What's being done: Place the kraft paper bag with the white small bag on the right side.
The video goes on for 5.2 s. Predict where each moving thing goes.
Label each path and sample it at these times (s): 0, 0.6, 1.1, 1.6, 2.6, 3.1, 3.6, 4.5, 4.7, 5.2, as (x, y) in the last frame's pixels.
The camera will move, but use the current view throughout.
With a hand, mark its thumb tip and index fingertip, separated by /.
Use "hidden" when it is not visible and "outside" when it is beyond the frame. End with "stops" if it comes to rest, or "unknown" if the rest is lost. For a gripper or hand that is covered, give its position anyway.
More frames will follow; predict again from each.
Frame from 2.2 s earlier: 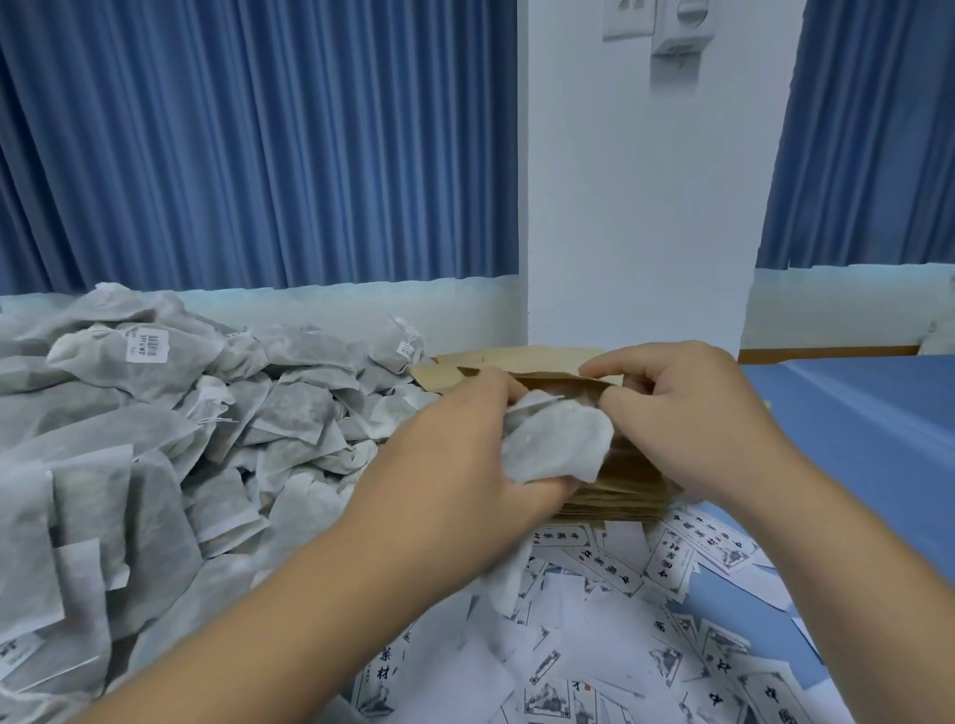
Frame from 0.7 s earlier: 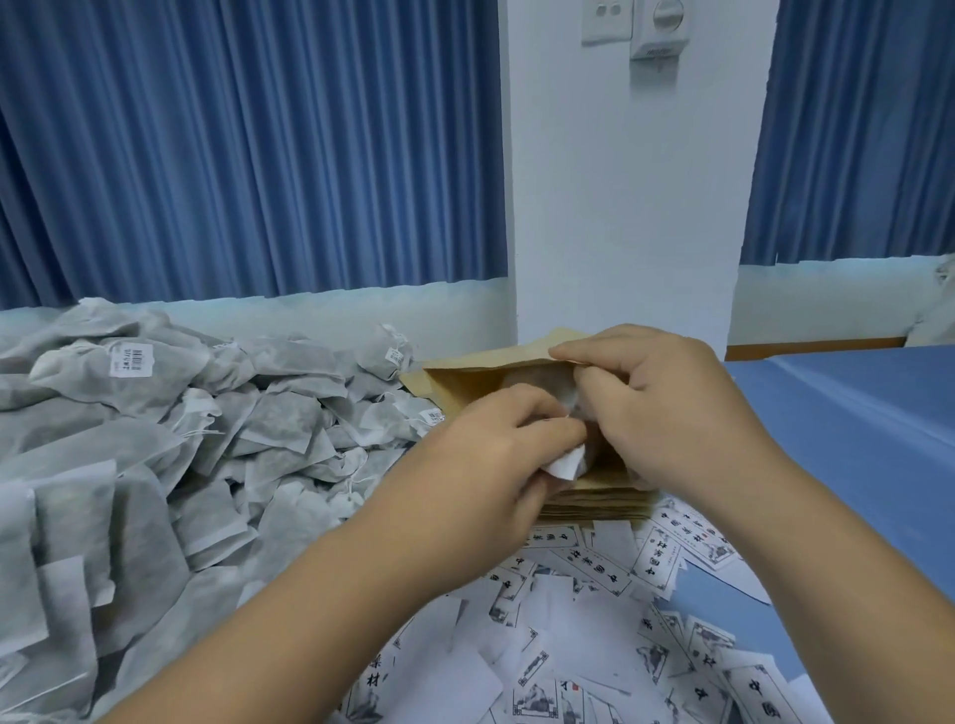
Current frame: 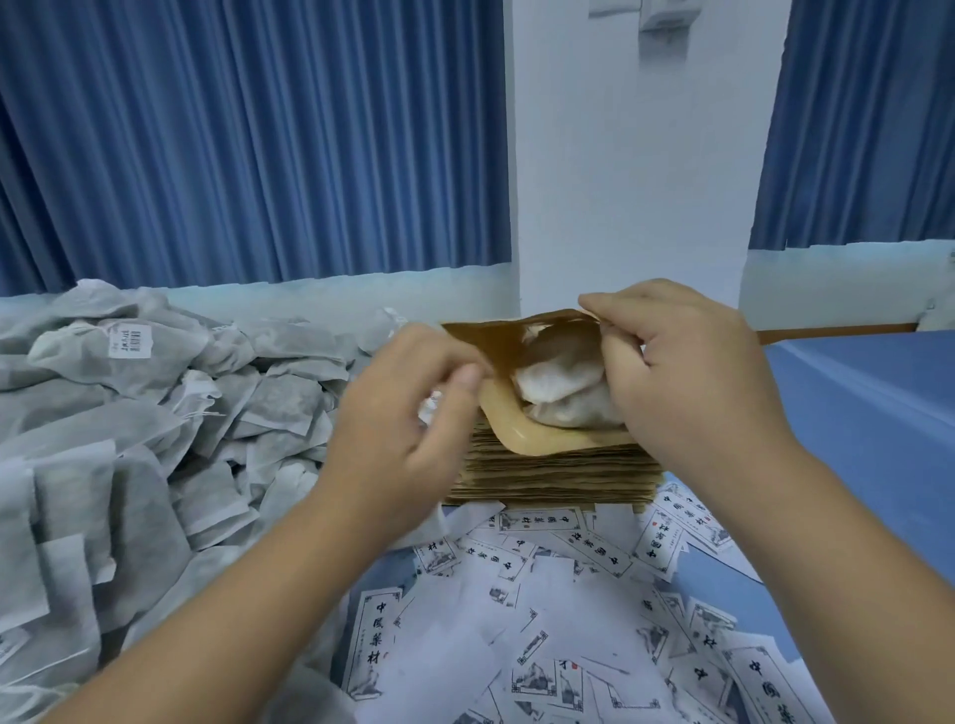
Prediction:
kraft paper bag: (530, 373) (515, 391) (516, 388) (532, 363) (527, 395) (521, 397) (540, 366) (559, 373) (527, 377) (528, 375)
small white sachet: (424, 527) (409, 497) (428, 470) (544, 393) (529, 376) stops
printed paper label: hidden hidden hidden hidden (473, 642) (475, 553) (538, 454) (524, 437) stops
left hand: (465, 364)/(486, 372) (413, 518)/(425, 475) (410, 495)/(440, 452) (539, 387)/(542, 366) outside/(507, 605) (494, 541)/(477, 535) (496, 436)/(512, 448) (532, 358)/(535, 348) (498, 356)/(455, 297) (485, 375)/(511, 347)
right hand: (615, 328)/(574, 305) (598, 346)/(554, 326) (601, 346)/(560, 325) (595, 344)/(557, 330) (603, 340)/(564, 321) (600, 344)/(563, 325) (598, 346)/(559, 330) (591, 344)/(549, 330) (600, 346)/(551, 327) (581, 356)/(562, 331)

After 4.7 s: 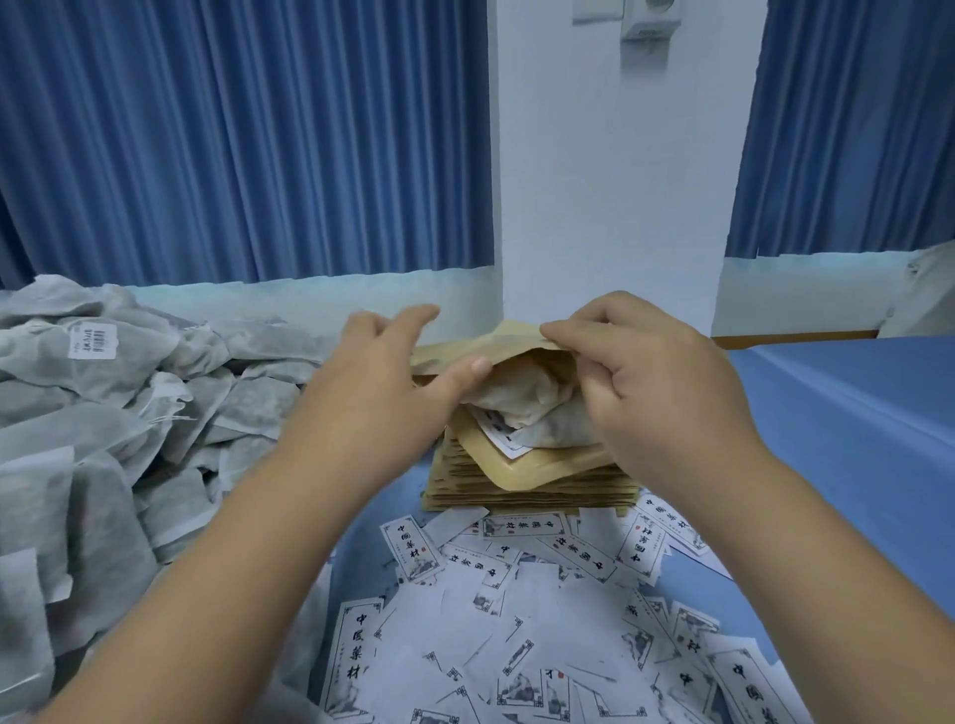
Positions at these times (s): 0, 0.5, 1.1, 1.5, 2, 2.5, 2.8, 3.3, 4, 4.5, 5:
kraft paper bag: (515, 381) (515, 379) (545, 357) (546, 365) (542, 360) (547, 371) (547, 371) (524, 383) (535, 382) (524, 375) (520, 376)
printed paper label: (503, 436) (503, 436) (521, 435) (506, 426) (512, 432) (512, 425) (512, 421) (512, 413) hidden hidden hidden
left hand: (486, 359)/(441, 299) (472, 378)/(498, 350) (502, 371)/(527, 341) (493, 365)/(523, 344) (490, 362)/(520, 334) (493, 370)/(528, 368) (490, 366)/(531, 356) (457, 353)/(491, 327) (492, 442)/(497, 448) (441, 432)/(454, 420) (411, 423)/(420, 414)
right hand: (589, 351)/(539, 330) (569, 360)/(550, 334) (548, 438)/(501, 417) (504, 414)/(505, 412) (522, 399)/(535, 433) (475, 446)/(489, 456) (484, 407)/(483, 434) (550, 516)/(532, 415) (593, 423)/(586, 432) (625, 414)/(621, 417) (633, 422)/(627, 415)

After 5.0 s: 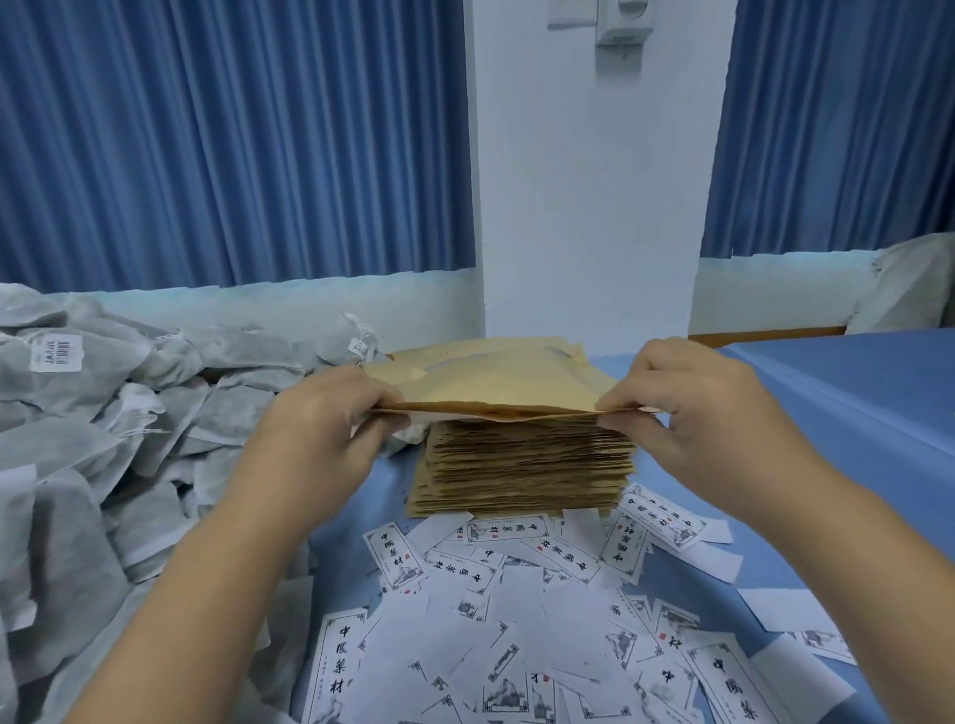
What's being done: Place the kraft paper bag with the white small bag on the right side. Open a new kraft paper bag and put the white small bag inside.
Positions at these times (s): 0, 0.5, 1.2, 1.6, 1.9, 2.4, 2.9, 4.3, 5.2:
kraft paper bag: (500, 381) (496, 388) (515, 390) (518, 394) (520, 395) (528, 391) (577, 345) outside hidden
kraft paper bag: hidden hidden hidden hidden hidden hidden (435, 372) (435, 372) (520, 381)
left hand: (392, 430)/(400, 421) (399, 438)/(389, 436) (492, 462)/(475, 466) (481, 463)/(485, 461) (491, 455)/(496, 467) (483, 429)/(500, 421) (432, 397)/(429, 403) (906, 452)/(923, 448) (483, 457)/(491, 456)
right hand: (613, 424)/(606, 417) (586, 437)/(584, 436) (561, 431)/(564, 454) (538, 441)/(548, 459) (524, 456)/(539, 461) (607, 356)/(599, 414) (606, 428)/(595, 372) outside (566, 418)/(555, 397)

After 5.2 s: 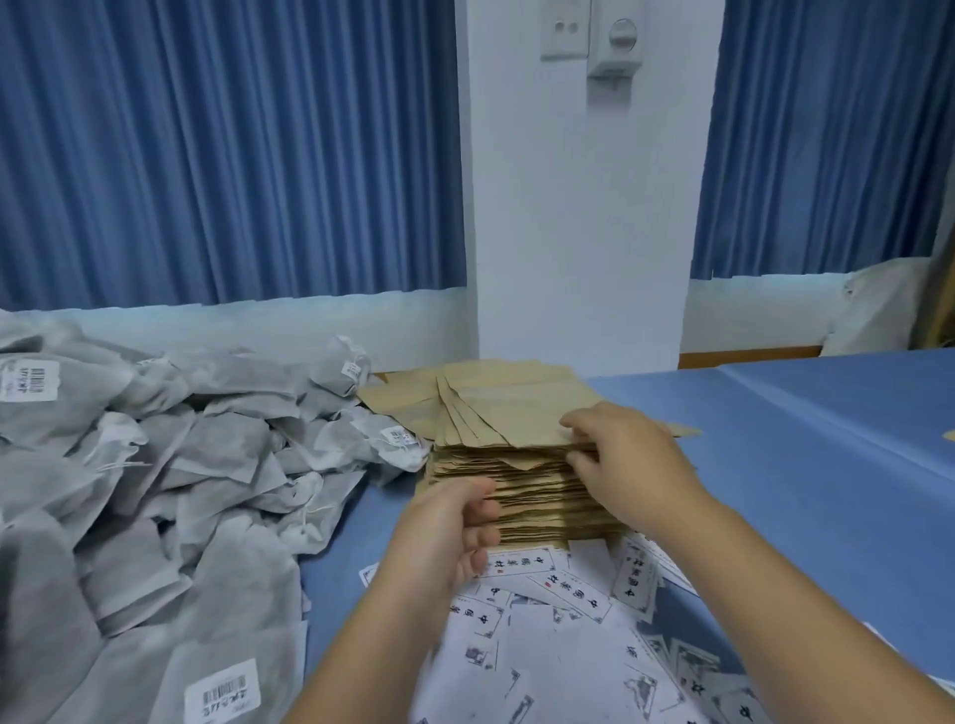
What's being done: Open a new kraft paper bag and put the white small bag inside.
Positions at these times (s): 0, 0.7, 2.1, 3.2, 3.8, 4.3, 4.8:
kraft paper bag: (515, 403) (490, 411) (484, 414) (495, 428) (475, 421) stops
bunch of white sachets with barcode tag: (224, 679) (224, 679) (224, 679) (224, 679) (224, 679) (260, 622) (293, 587)
left hand: (489, 488)/(497, 487) (488, 425)/(511, 424) (502, 478)/(524, 451) (487, 492)/(493, 449) (425, 512)/(421, 554) (286, 664)/(258, 611) (321, 626)/(297, 539)
right hand: (573, 445)/(560, 423) (516, 466)/(502, 438) (538, 448)/(537, 470) (588, 396)/(566, 392) (541, 431)/(506, 429) (531, 442)/(507, 449) (520, 443)/(501, 450)

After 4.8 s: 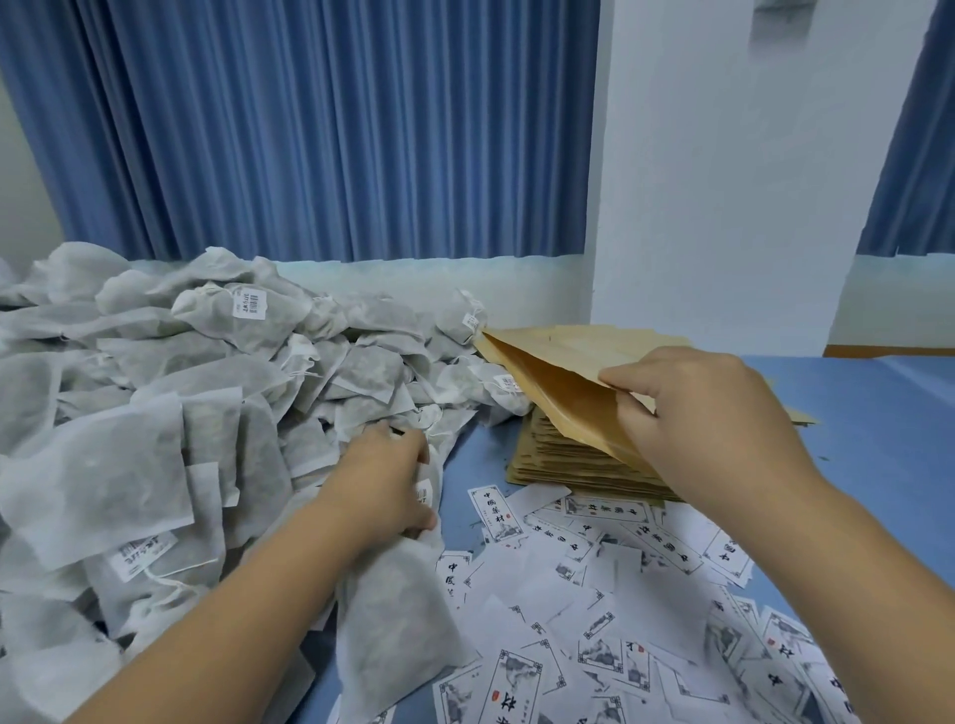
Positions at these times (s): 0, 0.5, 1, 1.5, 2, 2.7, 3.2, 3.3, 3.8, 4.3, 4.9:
kraft paper bag: (579, 381) (579, 377) (604, 365) (602, 358) (635, 361) (599, 371) (557, 397) (555, 400) (558, 404) (567, 396) (578, 369)
bunch of white sachets with barcode tag: (421, 485) (425, 504) (507, 382) (596, 427) (617, 409) (626, 403) (584, 410) (584, 410) (584, 410) (584, 410) hidden
bunch of white sachets: (395, 627) (395, 627) (395, 627) (395, 627) (395, 627) (395, 627) (394, 659) (397, 657) (393, 526) (426, 482) (603, 464)
left hand: (437, 524)/(422, 453) (419, 532)/(429, 455) (535, 404)/(463, 347) (576, 453)/(567, 416) (641, 453)/(617, 391) (605, 406)/(630, 394) (462, 578)/(419, 540) (461, 574)/(411, 548) (413, 475)/(405, 449) (442, 447)/(426, 459) (590, 468)/(618, 420)
right hand: (630, 391)/(610, 396) (630, 392)/(608, 396) (629, 388)/(610, 393) (639, 369)/(617, 356) (644, 360)/(619, 353) (630, 351)/(609, 343) (610, 383)/(582, 365) (609, 386)/(580, 368) (603, 392)/(577, 373) (617, 383)/(588, 367) (622, 377)/(597, 361)

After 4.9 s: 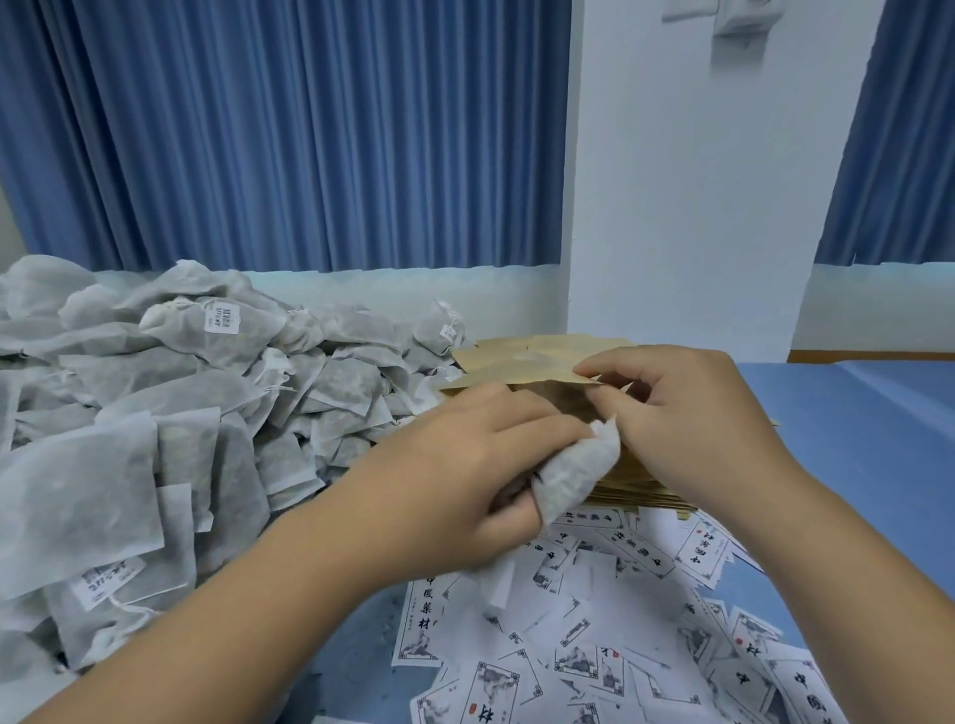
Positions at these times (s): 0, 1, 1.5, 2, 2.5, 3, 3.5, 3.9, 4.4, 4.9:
kraft paper bag: (549, 381) (578, 363) (575, 359) (557, 370) (553, 378) (561, 399) (554, 405) (556, 400) (562, 377) (592, 404)
bunch of white sachets: (567, 475) (602, 410) (619, 411) (600, 425) (596, 409) (574, 395) stops
printed paper label: hidden hidden hidden hidden hidden hidden (530, 598) (598, 495) hidden hidden
left hand: (560, 478)/(587, 430) (591, 439)/(589, 384) (598, 423)/(618, 437) (547, 426)/(566, 439) (589, 429)/(577, 437) (575, 499)/(596, 502) (524, 567)/(494, 586) (557, 482)/(567, 482) (577, 424)/(581, 419) (594, 517)/(569, 419)
right hand: (591, 388)/(567, 373) (608, 360)/(584, 351) (615, 363)/(593, 356) (600, 369)/(574, 359) (595, 363)/(567, 342) (614, 357)/(586, 344) (607, 366)/(579, 352) (608, 370)/(579, 352) (603, 371)/(575, 354) (620, 364)/(614, 351)

